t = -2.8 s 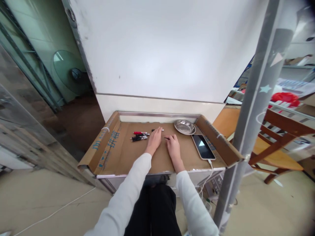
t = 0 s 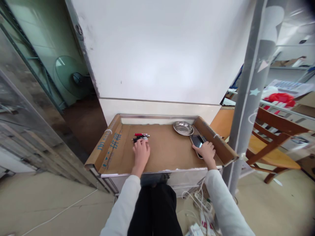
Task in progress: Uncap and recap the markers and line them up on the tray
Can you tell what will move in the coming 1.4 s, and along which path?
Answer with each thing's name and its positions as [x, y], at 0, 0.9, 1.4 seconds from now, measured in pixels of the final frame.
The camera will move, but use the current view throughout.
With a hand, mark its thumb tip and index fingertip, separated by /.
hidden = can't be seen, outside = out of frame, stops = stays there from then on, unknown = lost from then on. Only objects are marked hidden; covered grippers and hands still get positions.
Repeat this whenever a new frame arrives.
black marker with pale barrel: [142, 141] [159, 136] [160, 135]
left hand: [146, 146]/[147, 144] [160, 135]/[160, 131] [153, 127]/[154, 126]
right hand: [194, 146]/[206, 144] [160, 137]/[159, 137] [166, 138]/[163, 134]

